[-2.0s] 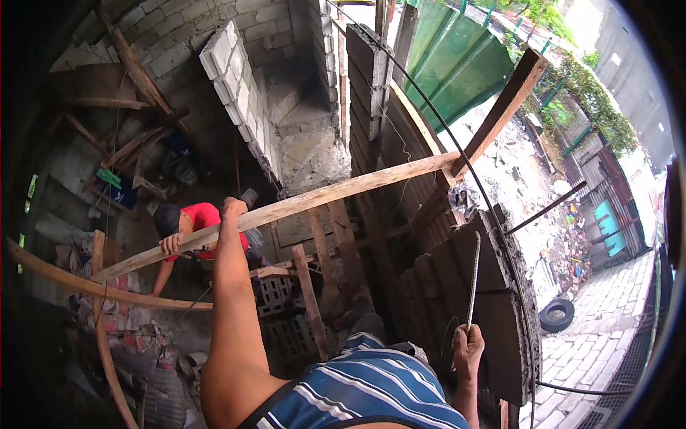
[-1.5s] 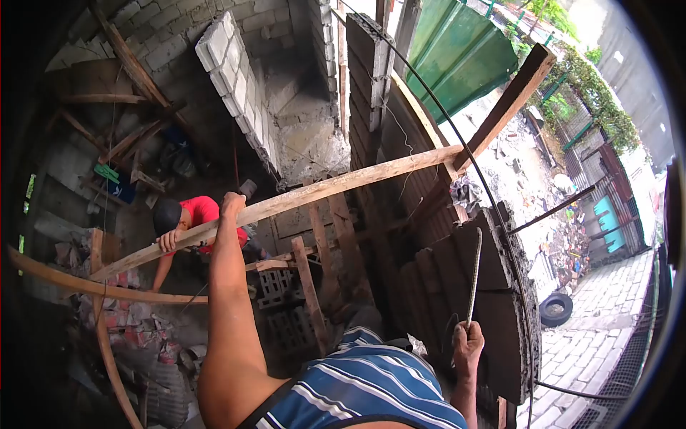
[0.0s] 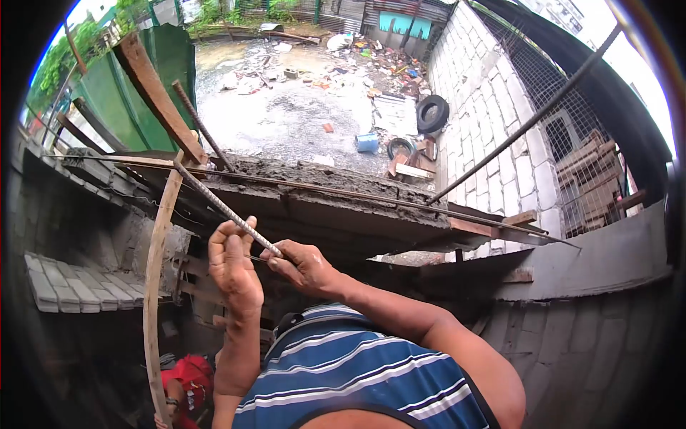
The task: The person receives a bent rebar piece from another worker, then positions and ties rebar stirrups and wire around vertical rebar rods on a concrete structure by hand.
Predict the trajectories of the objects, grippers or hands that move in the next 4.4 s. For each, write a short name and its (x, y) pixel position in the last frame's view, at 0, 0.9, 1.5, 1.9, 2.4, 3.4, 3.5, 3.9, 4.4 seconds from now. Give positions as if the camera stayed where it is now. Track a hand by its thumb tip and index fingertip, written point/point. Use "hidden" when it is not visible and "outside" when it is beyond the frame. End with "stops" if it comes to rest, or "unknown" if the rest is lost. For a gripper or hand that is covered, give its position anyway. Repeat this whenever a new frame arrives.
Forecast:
hooked rebar tying tool: (238, 221) (313, 203) (374, 213) (362, 222) (380, 230) (506, 241) (495, 210) (481, 190) (459, 184)
thin tie wire: hidden (305, 244) (353, 254) (354, 260) (362, 268) (474, 226) (446, 207) (442, 204) (442, 201)
left hand: (233, 235)/(236, 221) (315, 246)/(319, 221) (350, 242)/(357, 226) (349, 245)/(355, 238) (360, 247)/(364, 242) (402, 194)/(407, 176) (411, 184)/(415, 169) (428, 188)/(433, 176) (430, 191)/(432, 191)
right hand: (272, 260)/(272, 255) (328, 244)/(325, 252) (369, 257)/(366, 256) (362, 266)/(365, 268) (369, 271)/(367, 279) (477, 251)/(476, 256) (473, 229)/(475, 235) (466, 212)/(468, 217) (456, 205)/(463, 208)

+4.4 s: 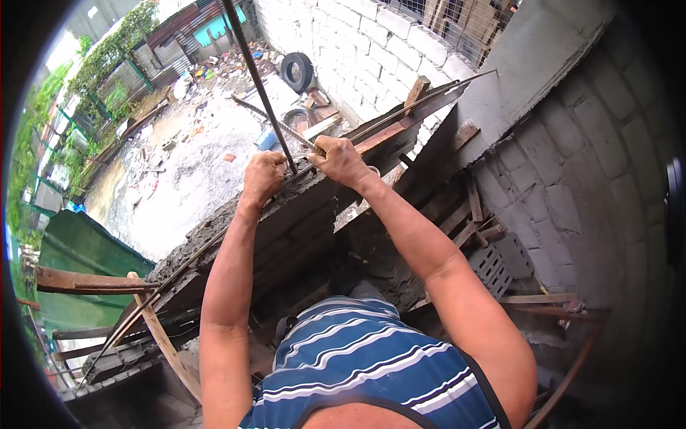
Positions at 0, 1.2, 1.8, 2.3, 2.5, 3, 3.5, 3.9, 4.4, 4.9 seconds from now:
hooked rebar tying tool: (297, 135) (300, 129) (308, 149) (328, 153) (374, 164) (362, 242) (365, 227) (372, 229) (338, 243) (332, 248)
thin tie wire: (299, 160) (301, 160) (306, 170) (309, 177) (307, 175) (306, 175) (304, 175) hidden hidden hidden
left hand: (284, 162)/(288, 159) (309, 175)/(290, 167) (306, 174)/(292, 169) (291, 178)/(292, 166) (292, 174)/(294, 167) (290, 175)/(293, 168) (290, 175)/(294, 168) (318, 167)/(293, 163) (306, 176)/(292, 161) (302, 177)/(293, 163)
right hand: (311, 153)/(320, 149) (301, 140)/(308, 135) (315, 175)/(321, 181) (334, 173)/(338, 179) (369, 201)/(361, 181) (382, 269)/(380, 250) (388, 252)/(382, 237) (389, 245)/(381, 231) (349, 273)/(349, 261) (337, 275)/(336, 272)

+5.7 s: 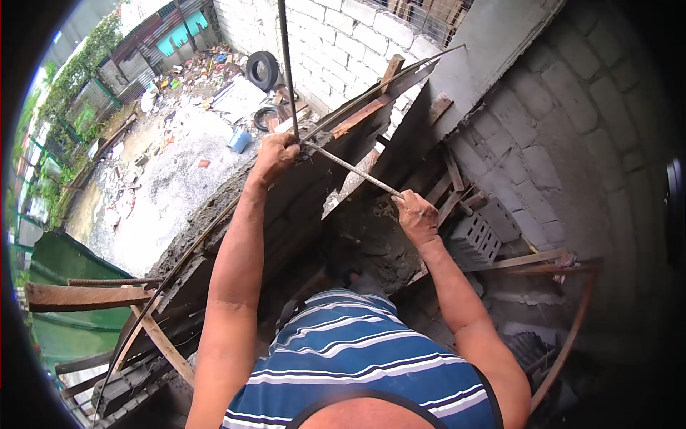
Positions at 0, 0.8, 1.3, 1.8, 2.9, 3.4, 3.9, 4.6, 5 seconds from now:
hooked rebar tying tool: (370, 178) (371, 183) (372, 187) (370, 185) (366, 147) (364, 130) (326, 119) (383, 121) (383, 102)
thin tie wire: (303, 146) (292, 152) (294, 156) (295, 153) (281, 156) (280, 155) (293, 149) (309, 139) (309, 133)
left hand: (297, 143)/(296, 140) (290, 144)/(288, 135) (305, 168)/(298, 145) (308, 163)/(296, 145) (307, 159)/(291, 149) (304, 155)/(290, 149) (302, 152)/(289, 144) (307, 148)/(295, 126) (311, 147)/(299, 131)
right hand: (395, 197)/(403, 199) (394, 198)/(402, 205) (393, 196)/(398, 220) (397, 228)/(403, 189) (428, 161)/(422, 139) (441, 128)/(439, 126) (381, 89)/(376, 81) (440, 112)/(438, 113) (428, 87)/(428, 89)

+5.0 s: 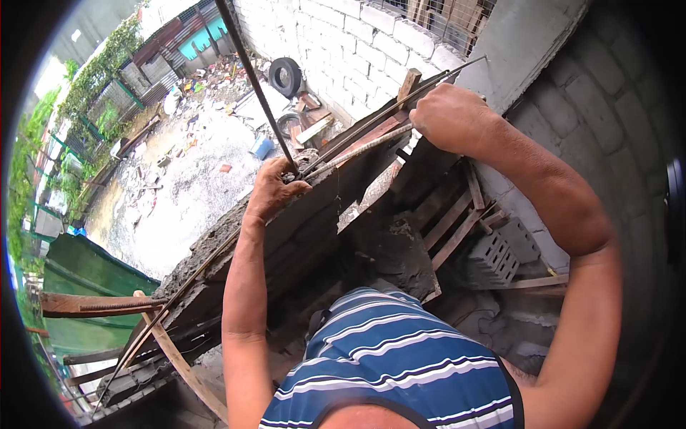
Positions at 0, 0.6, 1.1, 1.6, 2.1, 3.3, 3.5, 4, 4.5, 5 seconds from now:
hooked rebar tying tool: (381, 140) (388, 144) (387, 171) (370, 188) (358, 236) (220, 186) (256, 181) (249, 199) (226, 199) (183, 296)
thin tie wire: hidden hidden hidden hidden hidden (183, 355) (183, 355) (164, 342) (140, 372) hidden
left hand: (308, 184)/(296, 165) (314, 167)/(295, 170) (315, 163)/(296, 170) (315, 171)/(295, 171) (287, 193)/(268, 181) (153, 363)/(145, 364) (150, 347)/(141, 346) (155, 340)/(153, 339) (145, 388)/(143, 387) (170, 366)/(166, 366)
right hand: (433, 122)/(434, 123) (417, 132)/(425, 128) (422, 170)/(430, 162) (398, 192)/(409, 184) (395, 242)/(404, 226) (234, 234)/(253, 237) (271, 239)/(292, 247) (265, 253)/(285, 261) (236, 259)/(259, 259) (224, 346)/(202, 329)

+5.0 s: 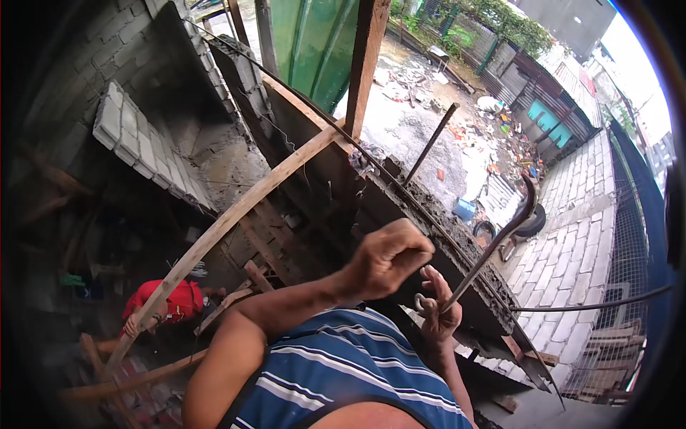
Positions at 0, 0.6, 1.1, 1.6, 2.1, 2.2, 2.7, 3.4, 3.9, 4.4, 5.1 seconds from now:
hooked rebar tying tool: (479, 265) (496, 255) (487, 257) (488, 270) (482, 275) (477, 272) (454, 255) (463, 278) (462, 270) (465, 277) (472, 284)
thin tie wire: hidden hidden hidden (464, 297) (444, 284) (442, 275) (426, 238) (402, 188) stops
left hand: (425, 253)/(425, 249) (491, 258)/(476, 270) (455, 310)/(476, 292) (462, 292)/(467, 285) (446, 267)/(459, 257) (443, 265)/(456, 253) (390, 204)/(390, 198) (403, 165)/(401, 167) (404, 171)/(405, 169) (399, 171)/(399, 173) (405, 172)/(403, 171)
right hand: (425, 299)/(435, 271) (440, 302)/(443, 283) (458, 308)/(443, 309) (453, 299)/(444, 303) (448, 291)/(441, 294) (446, 288)/(440, 291) (438, 284)/(437, 276) (445, 304)/(443, 300) (443, 301)/(440, 298) (445, 305)/(442, 302) (450, 312)/(447, 308)

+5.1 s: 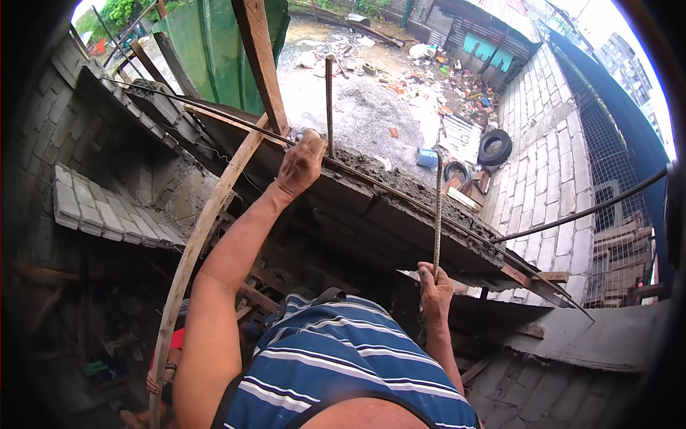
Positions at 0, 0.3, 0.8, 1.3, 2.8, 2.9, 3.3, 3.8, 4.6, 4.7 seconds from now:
hooked rebar tying tool: (437, 231) (431, 228) (403, 229) (397, 215) (372, 221) (373, 224) (397, 246) (406, 259) (373, 266) (370, 259)
left hand: (323, 143)/(320, 143) (319, 139)/(319, 137) (326, 133)/(328, 135) (330, 135)/(336, 139) (337, 142)/(332, 140) (332, 140)/(330, 140) (336, 146)/(339, 147) (340, 147)/(339, 147) (323, 139)/(325, 137) (322, 141)/(327, 137)
right hand: (423, 266)/(420, 263) (418, 265)/(415, 262) (410, 265)/(406, 257) (404, 247)/(408, 228) (373, 261)/(381, 245) (376, 262)/(383, 245) (401, 281)/(406, 264) (408, 294)/(414, 278) (377, 302)/(379, 287) (373, 297)/(374, 284)

